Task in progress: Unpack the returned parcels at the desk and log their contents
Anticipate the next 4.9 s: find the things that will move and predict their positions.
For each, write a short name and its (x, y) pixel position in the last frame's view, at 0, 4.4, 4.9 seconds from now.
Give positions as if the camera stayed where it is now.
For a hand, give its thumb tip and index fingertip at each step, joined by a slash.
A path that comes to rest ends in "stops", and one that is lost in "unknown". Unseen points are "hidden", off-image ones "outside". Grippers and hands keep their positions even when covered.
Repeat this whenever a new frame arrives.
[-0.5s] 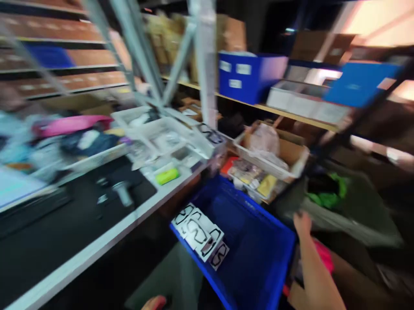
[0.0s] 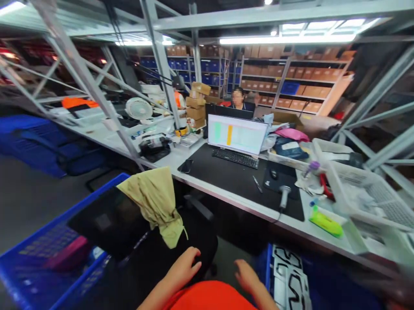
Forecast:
grey barcode scanner: (284, 195) (244, 164) (268, 177)
left hand: (198, 264)/(200, 258) (217, 164)/(214, 164) (214, 164)/(211, 164)
right hand: (238, 277)/(232, 266) (241, 168)/(243, 171) (263, 178)/(266, 181)

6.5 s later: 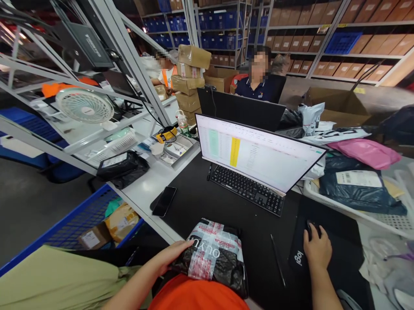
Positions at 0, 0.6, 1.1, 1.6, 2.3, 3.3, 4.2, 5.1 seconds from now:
black plastic parcel with red-white tape: (215, 257) (217, 234) (212, 233) (216, 234) (217, 232) (215, 232) (212, 248) (209, 254)
thin black utility knife: (278, 259) (275, 254) (218, 228) (220, 243) (277, 278) stops
stack of pale blue-white packets: hidden hidden hidden hidden hidden hidden (224, 245) (223, 255)
left hand: (195, 240)/(195, 246) (201, 231)/(198, 225) (203, 241)/(196, 234) (202, 242)/(193, 235) (221, 251)/(226, 232) (221, 258)/(227, 242) (213, 244)/(210, 249) (205, 240)/(206, 224)
right hand: (307, 231)/(311, 225) (274, 260)/(280, 257) (231, 233)/(227, 222) (233, 248)/(232, 245) (259, 259)/(259, 247) (230, 230)/(229, 208) (231, 234)/(230, 227) (217, 234)/(218, 232)

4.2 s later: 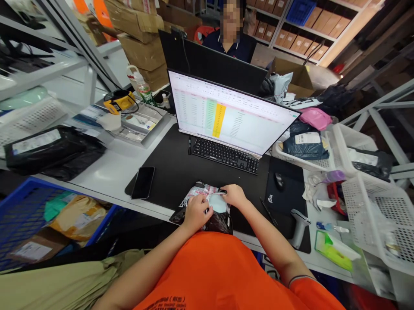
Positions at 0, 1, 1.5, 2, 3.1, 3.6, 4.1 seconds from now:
black plastic parcel with red-white tape: (208, 208) (206, 214) (214, 212) (204, 193) (203, 195) (216, 206) (220, 208)
thin black utility knife: (268, 212) (268, 212) (267, 206) (267, 201) (214, 199) (223, 215) (237, 224)
stack of pale blue-white packets: (218, 203) (219, 211) (220, 215) hidden hidden hidden hidden
left hand: (210, 205)/(207, 209) (200, 204)/(198, 192) (206, 211)/(206, 191) (201, 189)/(211, 174) (209, 211)/(207, 213) (214, 224)/(211, 225) (217, 224)/(213, 225)
right hand: (223, 194)/(220, 190) (210, 197)/(210, 196) (224, 204)/(224, 204) (258, 198)/(262, 194) (226, 200)/(221, 197) (235, 221)/(232, 215) (253, 231)/(246, 222)

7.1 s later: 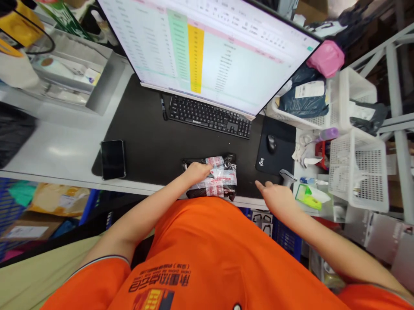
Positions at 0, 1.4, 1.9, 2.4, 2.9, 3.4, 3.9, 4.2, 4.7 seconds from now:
black plastic parcel with red-white tape: (212, 177) (193, 170) (191, 174) (190, 177) (188, 183) (187, 182) (181, 187) stops
stack of pale blue-white packets: hidden (190, 170) (191, 172) (190, 174) (187, 178) (185, 177) (179, 183) (179, 187) (184, 180)
left hand: (208, 171)/(210, 169) (173, 158)/(172, 163) (174, 168)/(168, 160) (187, 156)/(190, 153) (156, 182)/(160, 186) (164, 180)/(169, 174) (157, 189)/(164, 184) (151, 192)/(156, 186) (162, 170)/(160, 163)
right hand: (265, 189)/(257, 181) (203, 183)/(209, 187) (208, 164)/(210, 157) (210, 164)/(203, 157) (213, 161)/(207, 158) (195, 177)/(193, 172) (183, 172)/(188, 164) (189, 170)/(188, 166) (198, 188)/(195, 166)

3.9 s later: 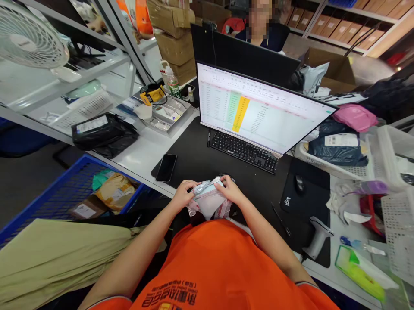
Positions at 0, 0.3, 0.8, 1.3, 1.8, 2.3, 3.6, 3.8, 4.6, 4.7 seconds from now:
black plastic parcel with red-white tape: (209, 201) (209, 203) (207, 203) (211, 192) (219, 180) stops
grey barcode scanner: (319, 237) (319, 237) (319, 237) (319, 237) (319, 237) hidden (308, 227) (308, 225) (308, 232) (308, 232)
stack of pale blue-white packets: (209, 195) (208, 199) (216, 191) (253, 179) (226, 182) (215, 179) (209, 184) (204, 187) (206, 198) (206, 198)
left hand: (192, 195)/(198, 192) (187, 196)/(192, 193) (198, 182)/(197, 177) (212, 181)/(211, 171) (221, 194)/(218, 185) (211, 189)/(207, 181) (200, 189)/(200, 185) (192, 194)/(194, 192) (194, 202)/(196, 200) (193, 202)/(196, 201)
right hand: (215, 186)/(219, 182) (219, 187)/(218, 183) (225, 201)/(226, 182) (272, 192)/(268, 183) (251, 204)/(249, 198) unknown

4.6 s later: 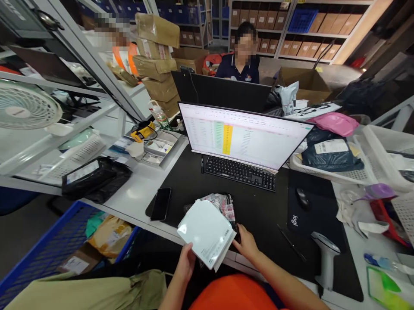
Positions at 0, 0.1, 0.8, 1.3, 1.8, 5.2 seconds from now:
left hand: (192, 242)/(195, 239) (192, 242)/(195, 240) (199, 248)/(199, 239) stops
right hand: (233, 240)/(234, 224) (232, 239)/(234, 225) (249, 210)/(249, 199) (252, 190)/(253, 182) (252, 190)/(255, 182) unknown

